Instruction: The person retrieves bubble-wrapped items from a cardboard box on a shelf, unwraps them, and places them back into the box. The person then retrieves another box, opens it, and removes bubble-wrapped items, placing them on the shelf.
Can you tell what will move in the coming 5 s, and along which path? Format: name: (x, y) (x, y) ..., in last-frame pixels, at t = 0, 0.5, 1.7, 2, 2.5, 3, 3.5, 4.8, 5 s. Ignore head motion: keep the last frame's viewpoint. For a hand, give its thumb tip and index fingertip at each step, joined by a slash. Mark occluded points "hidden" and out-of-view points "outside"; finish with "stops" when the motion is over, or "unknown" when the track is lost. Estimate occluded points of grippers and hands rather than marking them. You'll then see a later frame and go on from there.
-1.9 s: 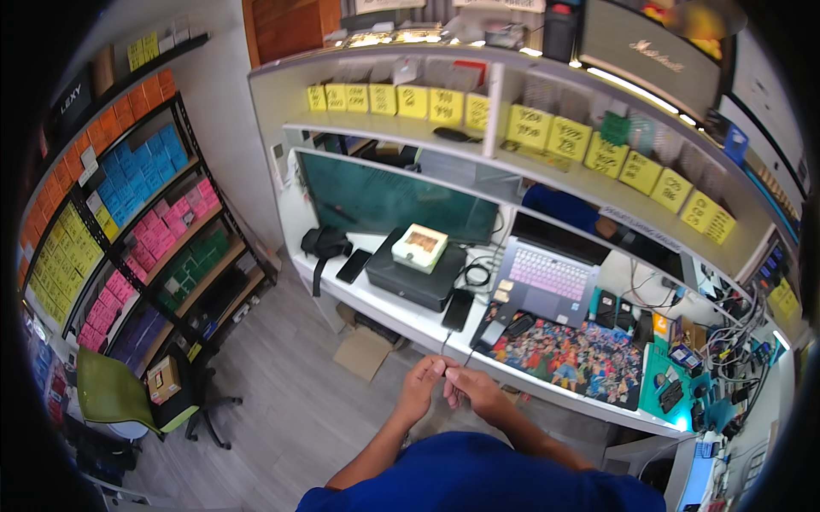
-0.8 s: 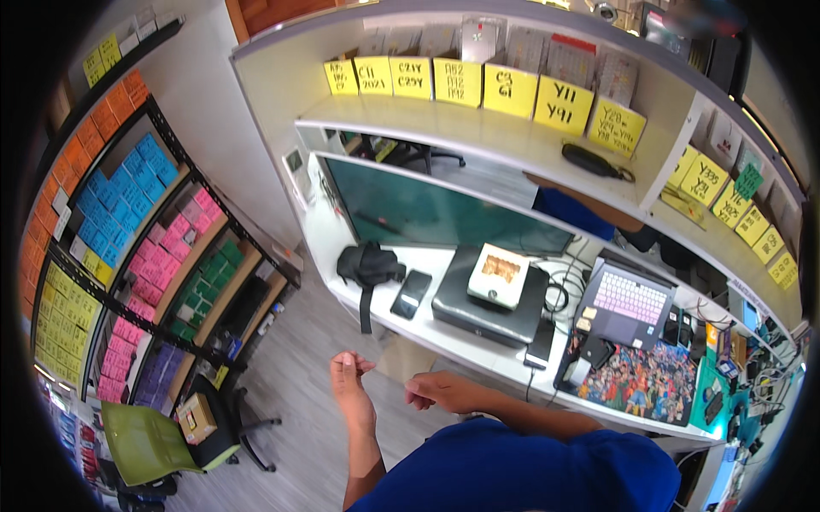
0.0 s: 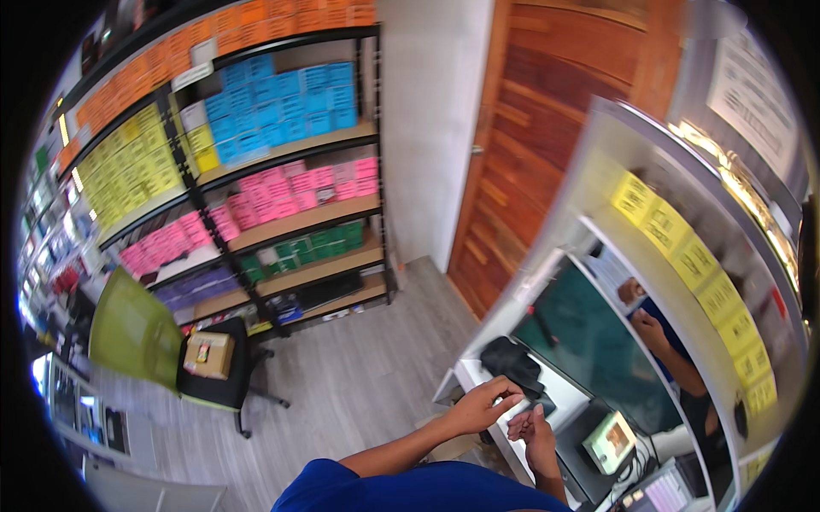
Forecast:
white M&K box with blue Realme 6 7 label: (340, 74) (340, 74) (340, 74) (340, 74) (340, 74) (340, 74) (342, 71) (342, 180) (334, 192)
left hand: (518, 399)/(519, 397) (299, 350)/(300, 345) (325, 90)/(334, 67) (321, 93)/(328, 65) (342, 91)/(350, 73) (352, 84)/(350, 58) (350, 80)/(345, 53) (329, 184)/(319, 166) (321, 195)/(310, 179)
right hand: (542, 407)/(512, 424) (345, 328)/(340, 348) (341, 197)/(329, 211) (318, 178)/(306, 193) (340, 137)/(332, 147) (363, 162)/(353, 176) (370, 165)/(360, 178) (351, 178)/(339, 184) (340, 192)/(334, 194)

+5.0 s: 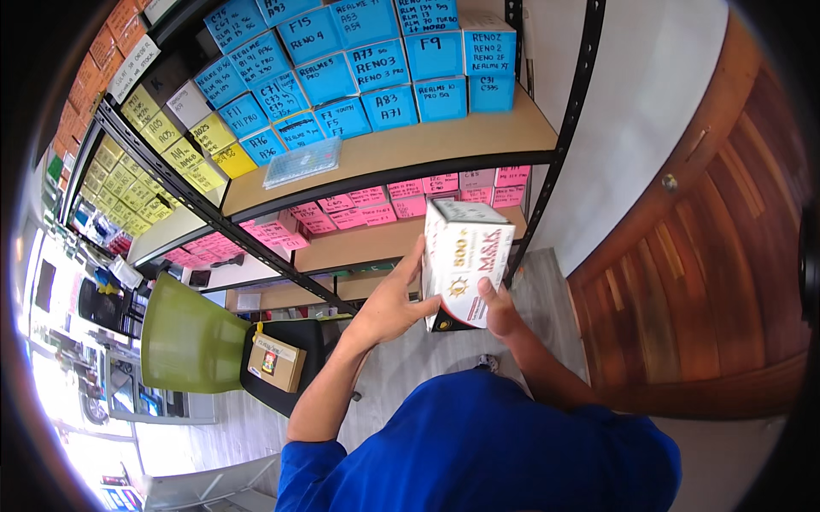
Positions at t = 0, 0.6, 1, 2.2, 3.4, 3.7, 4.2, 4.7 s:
white M&K box with blue Realme 6 7 label: (465, 264) (400, 319) (401, 290) (395, 319) (332, 314) (345, 348) (388, 366) (474, 277)
dark bubble-wrapped phone part: hidden (414, 315) hidden (336, 326) (342, 330) hidden hidden hidden
left hand: (443, 299)/(423, 241) (364, 358)/(378, 331) (399, 330)/(392, 294) (326, 346)/(332, 313) (296, 341)/(315, 321) (304, 349)/(321, 337) (342, 357)/(347, 350) (432, 311)/(407, 212)
right hand: (477, 279)/(465, 258) (448, 301)/(416, 296) (435, 279)/(414, 264) (440, 297)/(409, 280) (366, 348)/(366, 280) (366, 370)/(358, 329) (410, 331)/(405, 328) (533, 271)/(507, 247)

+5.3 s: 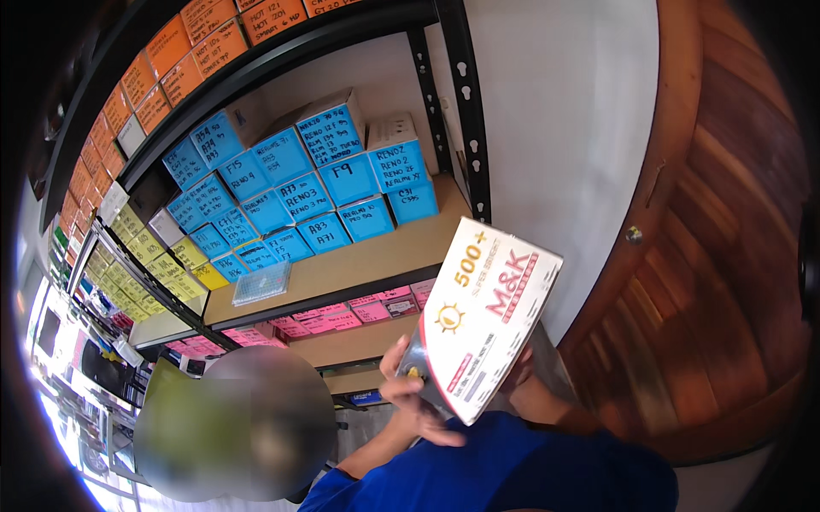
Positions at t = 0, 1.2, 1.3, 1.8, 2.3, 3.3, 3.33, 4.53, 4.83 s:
white M&K box with blue Realme 6 7 label: (484, 317) (436, 270) (437, 266) (424, 292) (435, 280) (455, 154) (450, 156) (398, 164) (398, 164)
white 'Glass Products' box with blue Reno label: (397, 156) (397, 156) (397, 156) (401, 139) (342, 146) (230, 255) (228, 258) (407, 361) (394, 372)
left hand: (454, 425)/(412, 380) (413, 195)/(419, 145) unknown
right hand: (525, 349)/(475, 303) (467, 267)/(408, 278) (470, 266)/(412, 275) (478, 286)/(413, 295) (480, 273)/(420, 276) (483, 154)/(466, 151) (482, 154)/(467, 151) (430, 349)/(404, 347) (416, 363)/(404, 354)

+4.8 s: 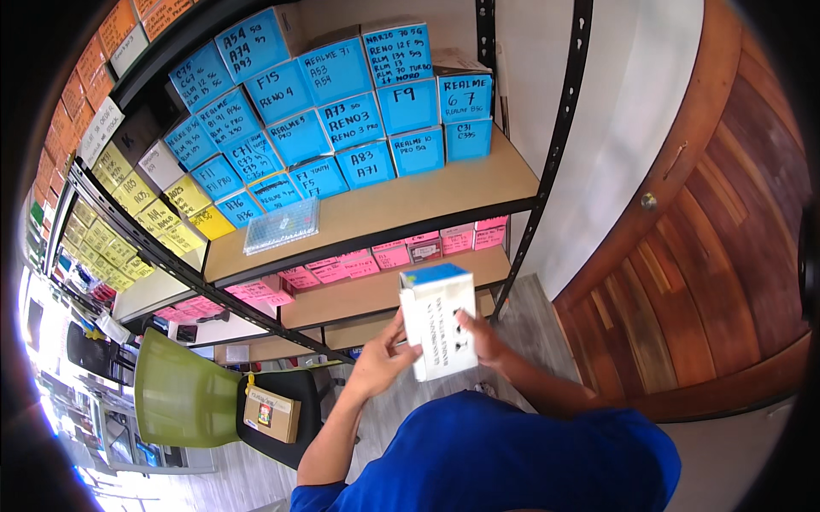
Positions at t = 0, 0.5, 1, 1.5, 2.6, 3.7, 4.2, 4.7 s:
white 'Glass Products' box with blue Reno label: (439, 321) (427, 334) (431, 328) (398, 342) (450, 330) (405, 172) stops
stack of silvery bubble-wrapped phone parts: hidden (427, 332) (417, 331) hidden (327, 328) (361, 306) (367, 349) (344, 316)
light blue bubble-wrapped phone part: hidden hidden hidden hidden hidden (393, 311) (403, 344) (360, 301)
left hand: (415, 347)/(405, 314) (414, 375)/(432, 353) (429, 349)/(412, 324) (366, 345)/(398, 329) (315, 339)/(320, 319) (360, 315)/(375, 297) (355, 341)/(369, 337) (355, 351)/(347, 330)
right hand: (463, 310)/(443, 302) (478, 302)/(438, 305) (478, 305)/(446, 304) (395, 339)/(413, 293) (511, 295)/(480, 287) (387, 322)/(396, 284) (400, 352)/(388, 320) (382, 324)/(370, 304)

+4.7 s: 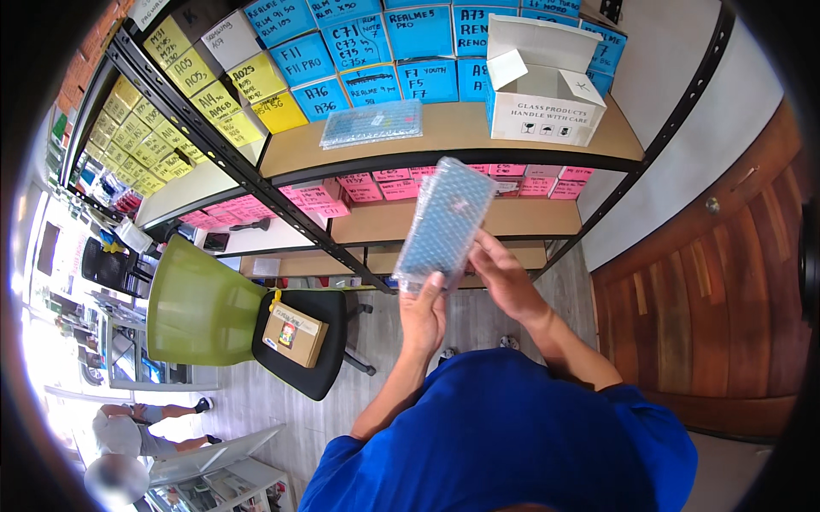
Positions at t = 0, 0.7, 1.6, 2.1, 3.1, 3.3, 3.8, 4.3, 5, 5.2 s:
stack of silvery bubble-wrapped phone parts: (433, 233) (401, 255) (419, 238) (392, 236) (457, 291) (452, 284) (454, 276) (449, 279) (443, 240) (444, 249)
light blue bubble-wrapped phone part: (448, 220) (493, 235) (487, 231) (476, 221) (491, 222) (495, 204) (505, 197) (502, 209) (519, 226) (507, 240)
left hand: (435, 276)/(424, 251) (401, 274)/(389, 250) (413, 258)/(418, 236) (395, 261)/(388, 236) (431, 280)/(427, 251) (429, 281)/(425, 251) (431, 272)/(427, 244) (430, 267)/(424, 240) (434, 263)/(433, 243) (436, 272)/(437, 254)
right hand: (483, 248)/(461, 226) (504, 235)/(481, 228) (495, 235)/(481, 216) (501, 214)/(470, 206) (481, 190)/(473, 189) (490, 172)/(475, 167) (505, 170)/(490, 160) (504, 188)/(486, 182) (534, 241)/(512, 217) (520, 249)/(503, 226)

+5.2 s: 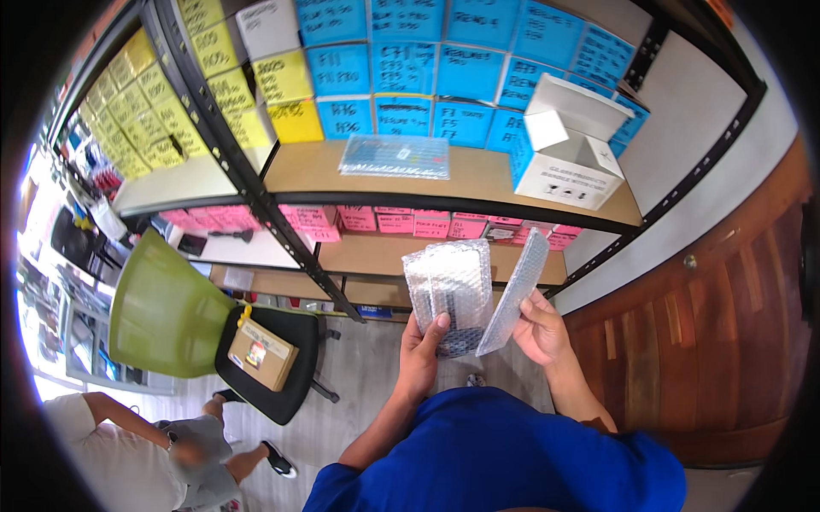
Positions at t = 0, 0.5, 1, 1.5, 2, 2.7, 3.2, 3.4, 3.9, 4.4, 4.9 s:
stack of silvery bubble-wrapped phone parts: (450, 294) (430, 297) (441, 296) (433, 304) (427, 309) (432, 297) (436, 298) (422, 294) (407, 294) (390, 280) (384, 272)
light blue bubble-wrapped phone part: (514, 292) (489, 295) (508, 284) (531, 287) (518, 292) (498, 304) (468, 298) (457, 296) (446, 293) (453, 312) (462, 296)
left hand: (442, 318)/(440, 298) (427, 317)/(425, 296) (434, 315)/(434, 294) (425, 323)/(424, 302) (416, 329)/(420, 308) (431, 320)/(429, 302) (445, 320)/(440, 298) (433, 315)/(429, 294) (411, 316)/(407, 296) (395, 311)/(393, 291) (404, 305)/(392, 279)
right hand: (527, 302)/(510, 278) (515, 279)/(493, 279) (517, 298)/(500, 280) (543, 291)/(525, 290) (539, 286)/(514, 284) (509, 297)/(492, 288) (475, 295)/(472, 279) (467, 302)/(465, 280) (477, 308)/(464, 302) (484, 315)/(476, 307) (507, 298)/(485, 293)

